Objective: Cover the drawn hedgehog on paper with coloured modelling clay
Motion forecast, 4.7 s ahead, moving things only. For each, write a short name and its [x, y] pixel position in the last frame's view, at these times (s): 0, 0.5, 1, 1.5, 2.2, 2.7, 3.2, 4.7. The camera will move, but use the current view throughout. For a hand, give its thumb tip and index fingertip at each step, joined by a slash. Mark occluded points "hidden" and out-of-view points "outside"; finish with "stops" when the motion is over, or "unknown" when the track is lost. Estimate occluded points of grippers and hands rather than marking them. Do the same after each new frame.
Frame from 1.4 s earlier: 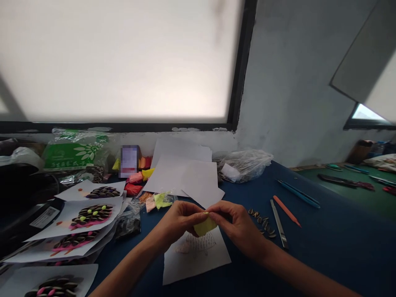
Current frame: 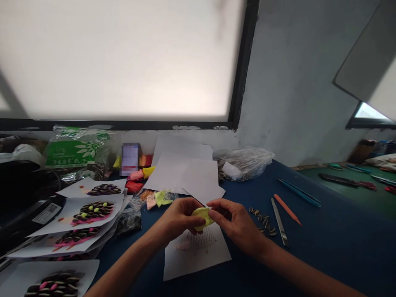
left hand: [213, 221]/[206, 214] [208, 225]/[205, 211] [209, 217]/[203, 215] [211, 213]/[206, 217] [212, 212]/[206, 216] [200, 223]/[198, 214] [192, 203]/[192, 209] [181, 226]/[187, 219]
right hand: [208, 210]/[204, 214] [207, 208]/[208, 217] [207, 211]/[207, 207] [204, 215]/[207, 217] [205, 214]/[208, 219] [206, 213]/[210, 218] [205, 213]/[210, 216] [197, 213]/[198, 220]

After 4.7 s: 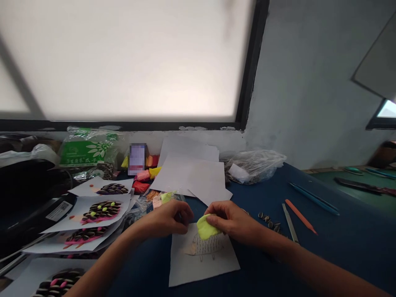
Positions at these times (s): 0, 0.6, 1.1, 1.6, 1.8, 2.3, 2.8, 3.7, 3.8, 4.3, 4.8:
flattened yellow-green clay piece: [207, 227] [204, 240] stops
left hand: [186, 230]/[193, 222] [187, 225]/[193, 227] [182, 227]/[192, 228] [181, 227]/[191, 228] [182, 226]/[192, 228] [186, 227]/[198, 223] [185, 227]/[203, 233] [187, 266]/[204, 220] [187, 266]/[204, 221] [188, 266]/[204, 222] [189, 264]/[207, 224]
right hand: [203, 217]/[204, 224] [203, 229]/[203, 235] [203, 227]/[204, 233] [205, 232]/[204, 234] [205, 232]/[200, 229] [222, 230]/[206, 227] [225, 234]/[206, 225] [210, 243]/[196, 239] [207, 246]/[194, 241] [209, 245]/[193, 244] [218, 244]/[200, 248]

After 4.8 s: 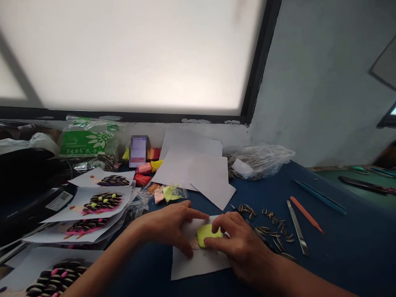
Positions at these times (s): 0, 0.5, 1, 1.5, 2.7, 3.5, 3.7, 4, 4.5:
left hand: [192, 259]/[210, 220] [193, 259]/[211, 223] [193, 259]/[211, 223] [193, 257]/[210, 224] [196, 253]/[210, 223] [192, 258]/[212, 230] [191, 257]/[211, 235] [191, 257]/[213, 231] [190, 255]/[215, 235]
right hand: [223, 240]/[204, 243] [214, 255]/[200, 251] [214, 253]/[203, 247] [217, 255]/[208, 252] [220, 257]/[210, 248] [230, 237]/[217, 239] [229, 239]/[218, 239] [231, 238]/[220, 239] [233, 227]/[217, 227]

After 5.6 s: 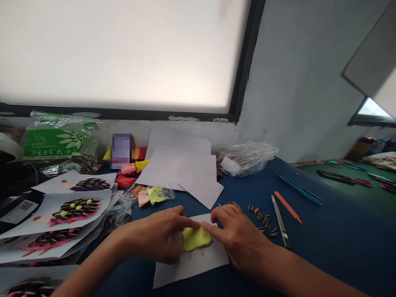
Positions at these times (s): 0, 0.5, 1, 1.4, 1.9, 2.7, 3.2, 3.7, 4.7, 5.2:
left hand: [175, 257]/[200, 237] [177, 257]/[203, 235] [176, 257]/[202, 228] [177, 258]/[201, 228] [177, 254]/[201, 229] [176, 252]/[200, 230] [176, 255]/[200, 231] [176, 253]/[201, 231] [177, 254]/[200, 224] [180, 259]/[201, 230]
right hand: [220, 235]/[201, 230] [219, 236]/[200, 241] [225, 233]/[217, 242] [213, 230]/[213, 237] [218, 237]/[211, 238] [218, 236]/[209, 236] [209, 242]/[211, 241] [207, 242]/[210, 237] [216, 243]/[205, 243] [217, 240]/[199, 240]

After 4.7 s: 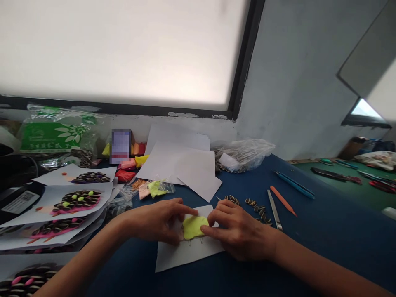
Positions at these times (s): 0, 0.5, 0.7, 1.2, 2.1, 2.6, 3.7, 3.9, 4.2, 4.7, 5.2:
left hand: [178, 242]/[199, 215] [181, 246]/[200, 221] [180, 247]/[201, 221] [181, 247]/[202, 220] [180, 244]/[200, 218] [178, 243]/[201, 221] [179, 248]/[200, 215] [181, 249]/[201, 217] [180, 246]/[201, 215] [183, 199]/[189, 201] [182, 204]/[190, 203]
right hand: [215, 232]/[204, 232] [215, 229]/[199, 229] [213, 234]/[196, 232] [213, 242]/[197, 237] [199, 236]/[198, 202] [195, 237]/[193, 196] [199, 230]/[198, 193] [197, 235]/[196, 195] [208, 213]/[205, 192] [216, 217]/[199, 211] [215, 219]/[198, 213]

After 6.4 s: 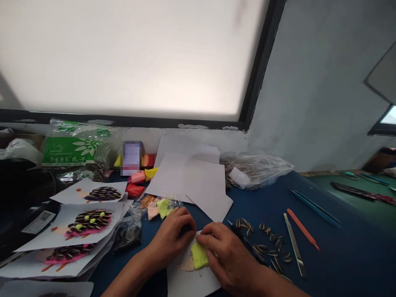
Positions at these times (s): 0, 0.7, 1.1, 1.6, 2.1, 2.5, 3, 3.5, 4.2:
left hand: [193, 230]/[195, 235] [191, 229]/[196, 234] [184, 236]/[189, 233] [181, 230]/[184, 233] [176, 237]/[187, 228] [182, 277]/[202, 233] [188, 283]/[200, 229] [197, 290]/[200, 226] unknown
right hand: [207, 250]/[194, 244] [206, 257]/[193, 255] [208, 247]/[193, 238] [209, 243]/[198, 245] [204, 243]/[192, 240] [205, 244]/[190, 241] [204, 247]/[191, 243] [202, 250]/[189, 249] [204, 255]/[188, 251]

